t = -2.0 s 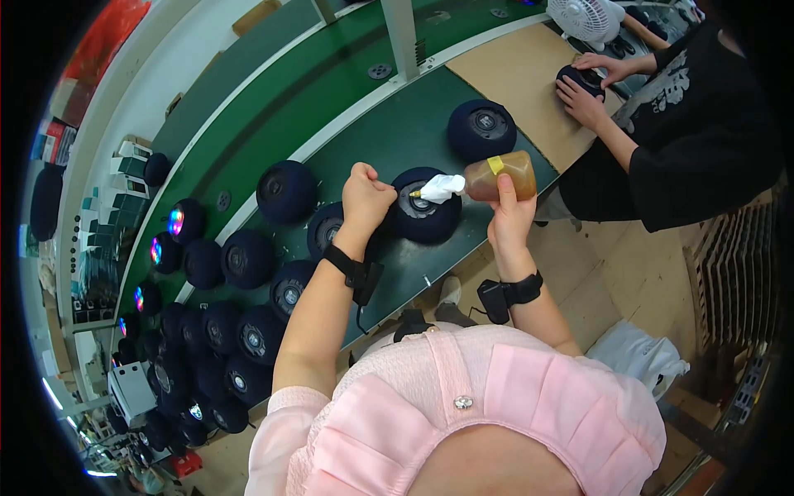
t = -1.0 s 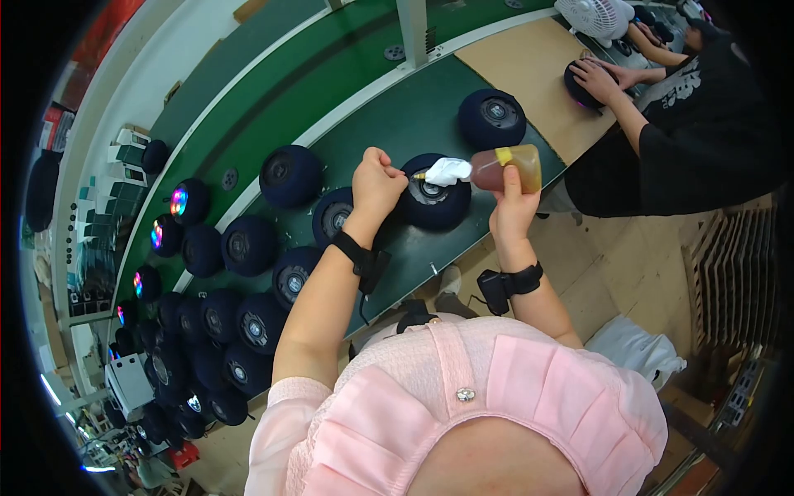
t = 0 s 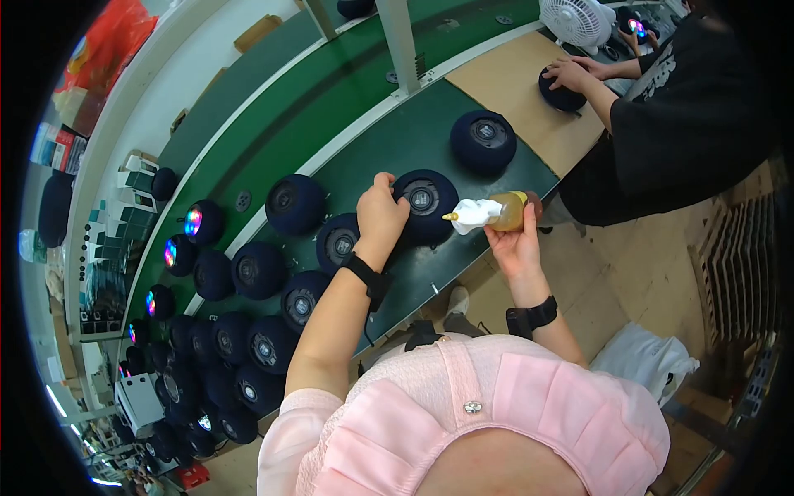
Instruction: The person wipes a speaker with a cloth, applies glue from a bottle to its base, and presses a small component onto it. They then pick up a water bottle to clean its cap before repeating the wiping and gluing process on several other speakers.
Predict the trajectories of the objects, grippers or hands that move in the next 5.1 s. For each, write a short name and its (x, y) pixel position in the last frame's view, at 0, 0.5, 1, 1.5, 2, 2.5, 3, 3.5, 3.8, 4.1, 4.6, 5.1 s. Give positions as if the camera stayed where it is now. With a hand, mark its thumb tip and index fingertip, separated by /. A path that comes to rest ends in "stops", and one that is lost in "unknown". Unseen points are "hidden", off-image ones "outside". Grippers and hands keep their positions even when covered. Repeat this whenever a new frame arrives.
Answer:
amber glue bottle with white cloth around its nozzle: (502, 211) (493, 188) (470, 175) (463, 188) (490, 192) (491, 202) (488, 202) (497, 186) (491, 182) (494, 188) (507, 194) (484, 177)
round navy fabric speaker: (422, 207) (422, 212) (424, 213) (423, 213) (425, 213) (423, 209) (433, 210) (437, 215) (438, 214) (438, 214) (434, 220) (434, 204)
left hand: (400, 201)/(387, 178) (387, 196)/(377, 182) (387, 197)/(376, 183) (388, 197)/(376, 183) (391, 195)/(381, 181) (413, 213)/(392, 197) (405, 197)/(400, 178) (403, 200)/(392, 180) (403, 200)/(394, 180) (405, 199)/(396, 180) (414, 224)/(396, 207) (416, 225)/(401, 201)
right hand: (533, 206)/(507, 199) (511, 184)/(506, 176) (474, 175)/(498, 163) (450, 201)/(492, 174) (506, 187)/(499, 180) (520, 199)/(496, 194) (518, 197)/(494, 192) (508, 182)/(516, 173) (496, 182)/(516, 171) (504, 187)/(520, 176) (523, 189)/(505, 186) (501, 174)/(484, 170)

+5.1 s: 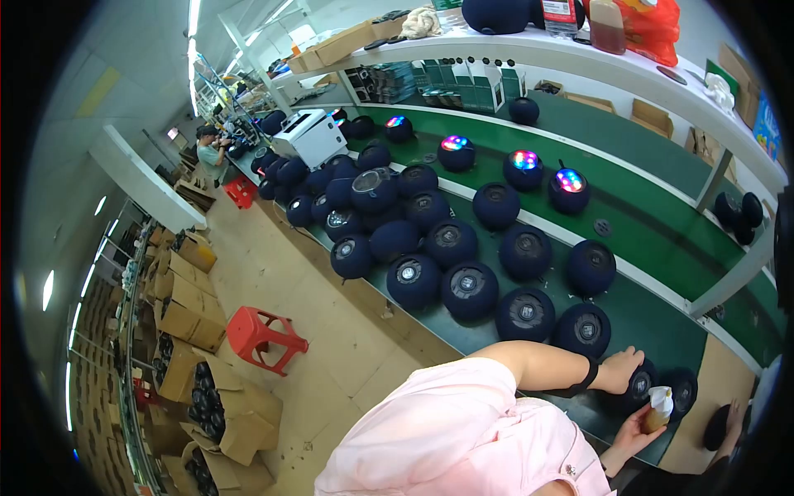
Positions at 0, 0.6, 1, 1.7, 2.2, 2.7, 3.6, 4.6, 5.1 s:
amber glue bottle with white cloth around its nozzle: (658, 413) (651, 407) (648, 407) (659, 420) (634, 435) (632, 444) (600, 445) (624, 425) (652, 402)
round navy fabric speaker: (630, 386) (633, 374) (630, 377) (617, 380) (625, 381) (653, 367) stops
round navy fabric speaker: (569, 191) (569, 191) (569, 191) (569, 191) (569, 191) (569, 191) (611, 211) (628, 339) (619, 345)
left hand: (622, 383)/(637, 364) (635, 365)/(645, 351) (635, 350)/(643, 335) (629, 354)/(635, 336) (611, 394)/(638, 349) (652, 366)/(657, 324) (608, 215)/(602, 187) (622, 336)/(650, 318) (606, 343)/(631, 315)
right hand: (664, 424)/(661, 410) (658, 417)/(653, 401) (656, 419)/(653, 403) (668, 429)/(668, 420) (644, 449)/(641, 431) (641, 457)/(639, 440) (613, 463)/(611, 446) (637, 444)/(636, 424) (662, 412)/(660, 403)

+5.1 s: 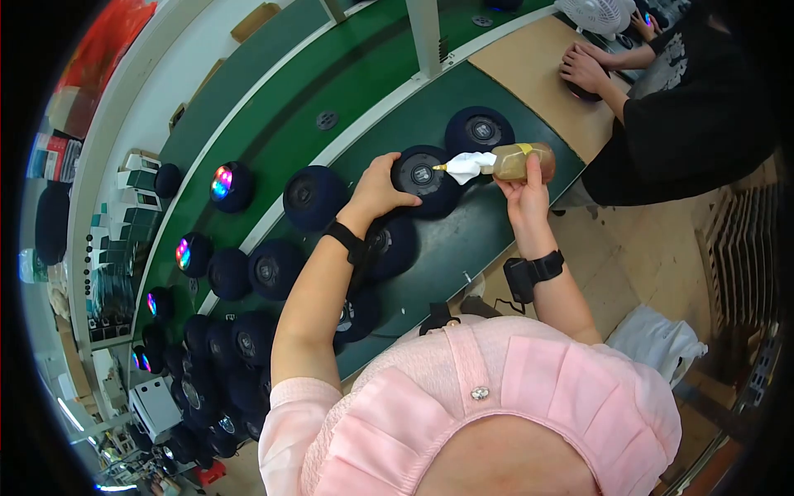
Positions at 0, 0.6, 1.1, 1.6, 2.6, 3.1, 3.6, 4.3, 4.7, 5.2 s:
amber glue bottle with white cloth around its nozzle: (515, 162) (472, 139) (468, 139) (468, 142) (481, 137) (478, 142) (495, 156) (494, 149) (478, 146) (513, 159)
left hand: (415, 202)/(398, 156) (414, 203)/(395, 156) (412, 204)/(394, 156) (411, 204)/(392, 157) stops
right hand: (534, 156)/(522, 151) (476, 133)/(492, 126) (467, 138)/(495, 123) (471, 139)/(494, 128) (476, 135)/(512, 123) (474, 141)/(510, 128) (523, 148)/(507, 148) (492, 146)/(521, 129) (464, 151)/(506, 124) (525, 148)/(529, 142)

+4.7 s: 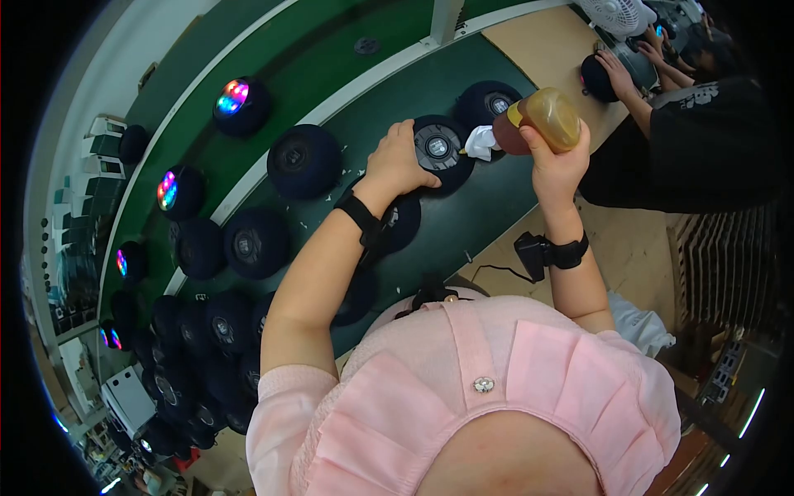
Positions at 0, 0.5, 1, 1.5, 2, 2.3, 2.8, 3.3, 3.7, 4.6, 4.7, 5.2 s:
amber glue bottle with white cloth around its nozzle: (532, 125) (545, 142) (525, 146) (522, 137) (519, 139) (529, 147) (508, 160) (540, 131) (570, 178) (551, 191) (550, 191) (542, 167)
round navy fabric speaker: (437, 154) (436, 154) (435, 153) (434, 154) (432, 154) (433, 155) (433, 154) (472, 92) (459, 96) stops
round navy fabric speaker: (242, 105) (242, 105) (242, 105) (242, 105) (242, 105) (242, 105) (242, 105) (242, 105) (279, 54) (395, 24) (427, 38) (490, 163)
left hand: (434, 183)/(410, 121) (434, 183)/(408, 121) (432, 184)/(408, 121) (431, 186)/(407, 122) (429, 186)/(406, 123) (430, 187)/(405, 122) (440, 186)/(404, 122) (492, 109)/(436, 71) (269, 64)/(265, 93) (356, 80)/(334, 33) (371, 100)/(366, 43) (423, 168)/(411, 117)
right hand: (522, 127)/(560, 110) (562, 134)/(560, 128) (551, 139)/(530, 135) (526, 134)/(543, 121) (522, 139)/(544, 124) (546, 142)/(538, 132) (534, 154)/(511, 149) (562, 129)/(543, 124) (589, 173)/(573, 165) (574, 186)/(555, 180) (574, 184)/(555, 179) (573, 159)/(545, 153)

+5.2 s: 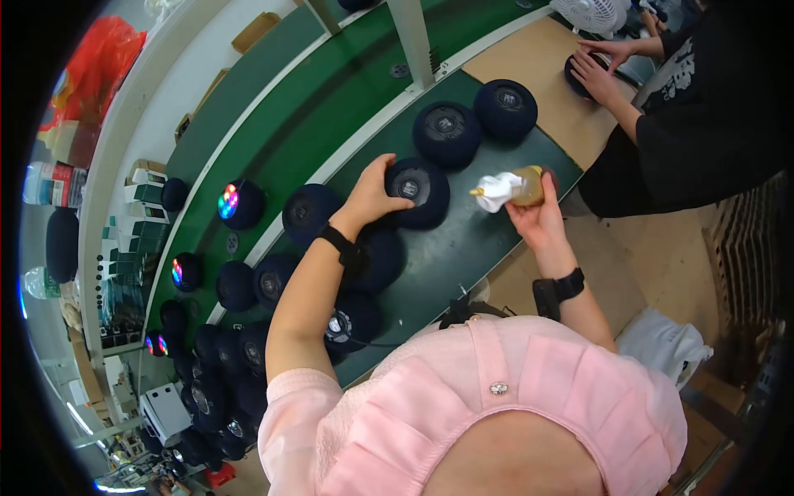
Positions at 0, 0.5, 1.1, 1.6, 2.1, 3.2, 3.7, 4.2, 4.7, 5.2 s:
amber glue bottle with white cloth around its nozzle: (521, 187) (510, 170) (504, 174) (507, 175) (490, 176) (502, 188) (501, 189) (478, 200) (506, 193) (514, 203)
round navy fabric speaker: (414, 193) (428, 216) (419, 222) (421, 221) (422, 220) (427, 229) (438, 225) (436, 226) (436, 222) (429, 228)
left hand: (409, 204)/(395, 162) (431, 242)/(412, 177) (420, 208)/(408, 182) (411, 187)/(410, 184) (410, 188)/(411, 186) (420, 230)/(395, 212) (406, 224)/(399, 227) (406, 225)/(401, 229) (401, 221)/(396, 223) (424, 229)/(396, 218)
right hand: (548, 174)/(525, 173) (519, 165)/(525, 154) (509, 170)/(523, 157) (516, 171)/(526, 161) (485, 178)/(521, 160) (520, 180)/(515, 170) (510, 184)/(515, 172) (468, 212)/(505, 182) (521, 186)/(510, 179) (537, 196)/(519, 188)

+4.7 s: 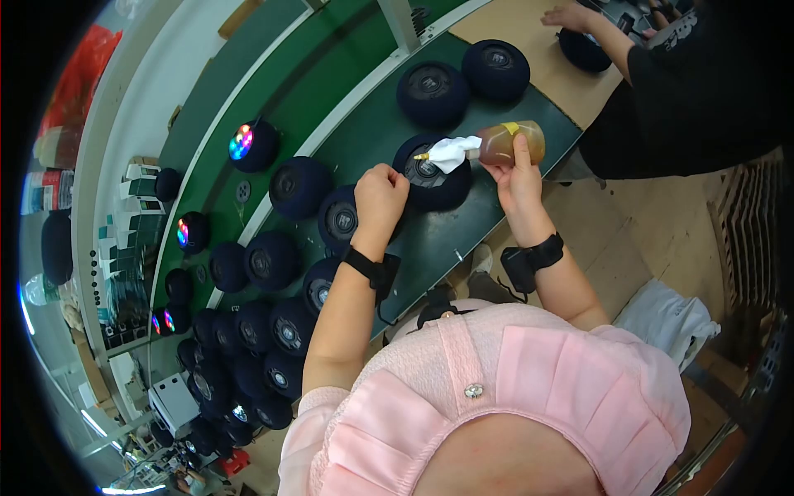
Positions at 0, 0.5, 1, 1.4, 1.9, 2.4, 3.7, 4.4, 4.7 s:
amber glue bottle with white cloth around its nozzle: (504, 145) (512, 154) (511, 152) (488, 157) (480, 159) (506, 171) (457, 199) (474, 203) (489, 199)
round navy fabric speaker: (432, 172) (426, 175) (434, 193) (431, 199) (426, 205) (417, 210) stops
left hand: (397, 177)/(392, 180) (420, 184)/(392, 174) (398, 192)/(387, 183) (384, 190)/(369, 188) (381, 195)/(366, 192) (399, 215)/(374, 214) (386, 221)/(375, 226) (413, 246)/(365, 201) (416, 253)/(370, 199)
right hand: (518, 136)/(507, 132) (536, 146)/(516, 140) (529, 146)/(522, 136) (492, 157)/(511, 139) (476, 163)/(511, 137) (535, 160)/(509, 157) (440, 220)/(483, 171) (472, 214)/(511, 176) (497, 201)/(518, 176)

